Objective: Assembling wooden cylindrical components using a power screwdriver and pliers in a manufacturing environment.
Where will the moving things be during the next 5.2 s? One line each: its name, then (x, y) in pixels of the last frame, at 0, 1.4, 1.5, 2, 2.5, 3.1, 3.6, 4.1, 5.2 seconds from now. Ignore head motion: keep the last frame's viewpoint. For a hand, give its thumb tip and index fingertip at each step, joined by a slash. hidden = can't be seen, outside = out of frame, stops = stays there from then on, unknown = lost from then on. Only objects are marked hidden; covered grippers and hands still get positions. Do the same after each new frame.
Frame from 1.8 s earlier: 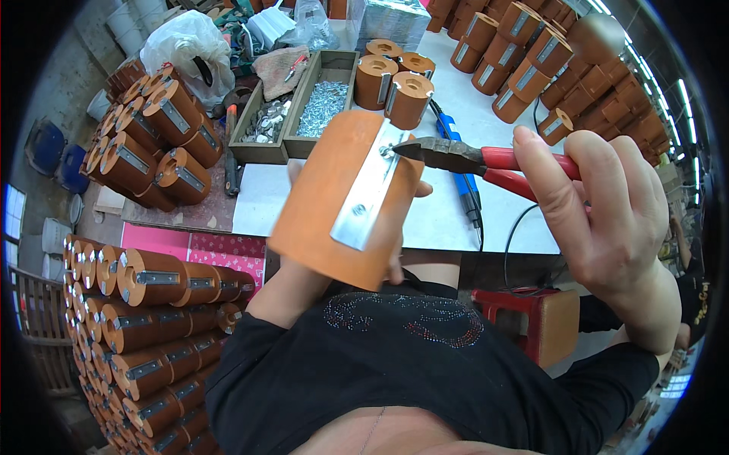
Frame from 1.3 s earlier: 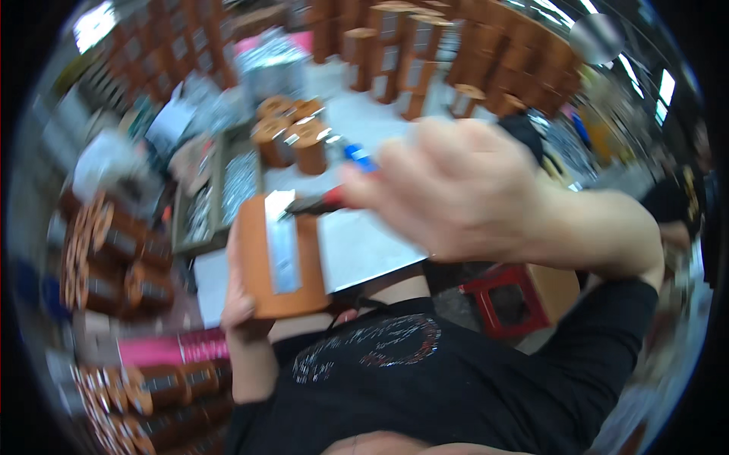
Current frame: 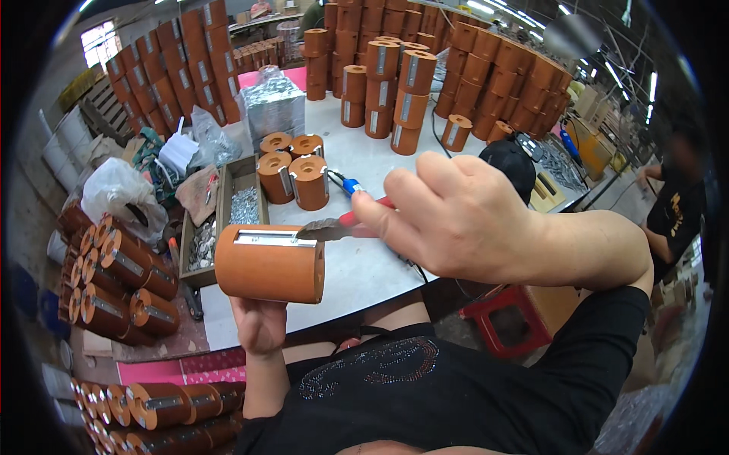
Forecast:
orange wooden cylinder with metal strips: (270, 264) (297, 281) (291, 276) (269, 263) (279, 269) (281, 285) (279, 268) (297, 279) (294, 279)
red-handled pliers: (347, 223) (351, 229) (352, 223) (353, 205) (353, 219) (346, 253) (358, 241) (353, 236) (365, 230)
left hand: (227, 306)/(244, 260) (229, 276)/(281, 242) (212, 297)/(250, 239) (283, 321)/(227, 249) (220, 309)/(255, 248) (228, 275)/(280, 252) (231, 307)/(239, 235) (231, 287)/(276, 240) (265, 303)/(277, 244)
right hand: (390, 221)/(396, 207) (423, 210)/(368, 194) (425, 204)/(370, 186) (432, 188)/(376, 169) (418, 209)/(374, 185) (397, 223)/(359, 215) (412, 228)/(372, 212) (418, 207)/(365, 203) (445, 218)/(378, 198)

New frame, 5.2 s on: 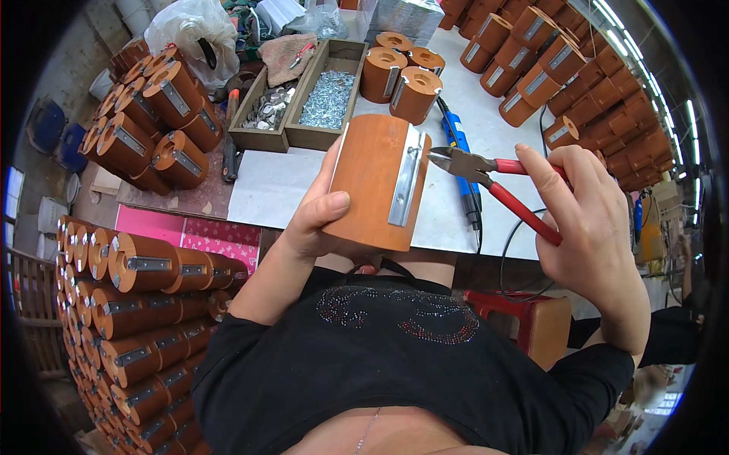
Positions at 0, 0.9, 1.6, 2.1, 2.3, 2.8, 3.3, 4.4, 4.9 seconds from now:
orange wooden cylinder with metal strips: (378, 182) (376, 173) (374, 173) (386, 190) (381, 190) (375, 198) (370, 165) (352, 171) (387, 150)
red-handled pliers: (490, 173) (474, 159) (472, 159) (483, 177) (491, 184) (479, 182) (488, 168) (488, 257) (477, 269)
left hand: (339, 194)/(370, 136) (364, 205)/(340, 118) (330, 186)/(349, 131) (332, 212)/(367, 155) (298, 160)/(360, 162) (308, 186)/(364, 155) (271, 170)/(351, 144) (329, 162)/(330, 132) (369, 144)/(359, 132)
right hand: (565, 210)/(529, 151) (547, 214)/(515, 142) (539, 201)/(511, 143) (542, 193)/(519, 154) (551, 200)/(529, 160) (530, 197)/(512, 162) (533, 196)/(520, 156) (504, 291)/(498, 250) (482, 306)/(482, 266)

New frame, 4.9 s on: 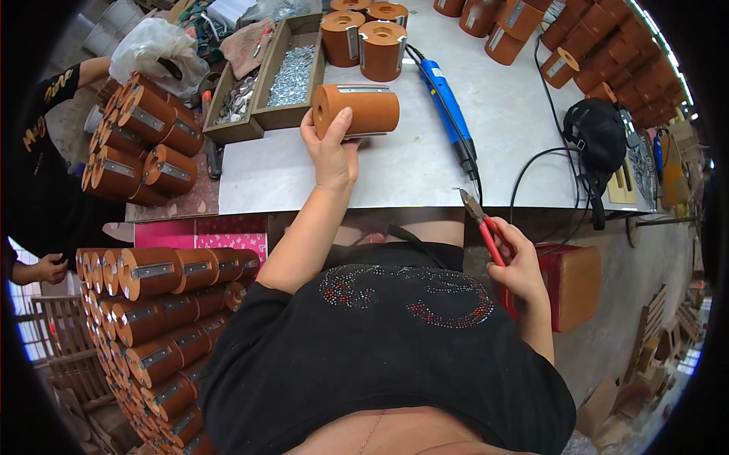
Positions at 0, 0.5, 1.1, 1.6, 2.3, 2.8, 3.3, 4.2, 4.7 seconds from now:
orange wooden cylinder with metal strips: (357, 111) (357, 118) (349, 74) (348, 80) (354, 82) stops
red-handled pliers: (483, 224) (486, 228) (497, 235) (513, 255) (553, 236) (471, 148) (389, 120) (202, 38) (216, 32)
left hand: (337, 109)/(328, 100) (357, 129)/(325, 119) (338, 73)/(327, 94) (343, 85)/(315, 104) (524, 196)/(528, 171) (465, 163)/(465, 156) (366, 122)/(382, 114) (226, 35)/(224, 30) (243, 39)/(234, 36)
right hand: (493, 266)/(488, 220) (492, 269)/(490, 224) (499, 271)/(497, 228) (511, 288)/(514, 251) (547, 278)/(535, 224) (467, 203)/(479, 149) (422, 200)/(422, 144) (436, 206)/(440, 179) (446, 231)/(451, 207)

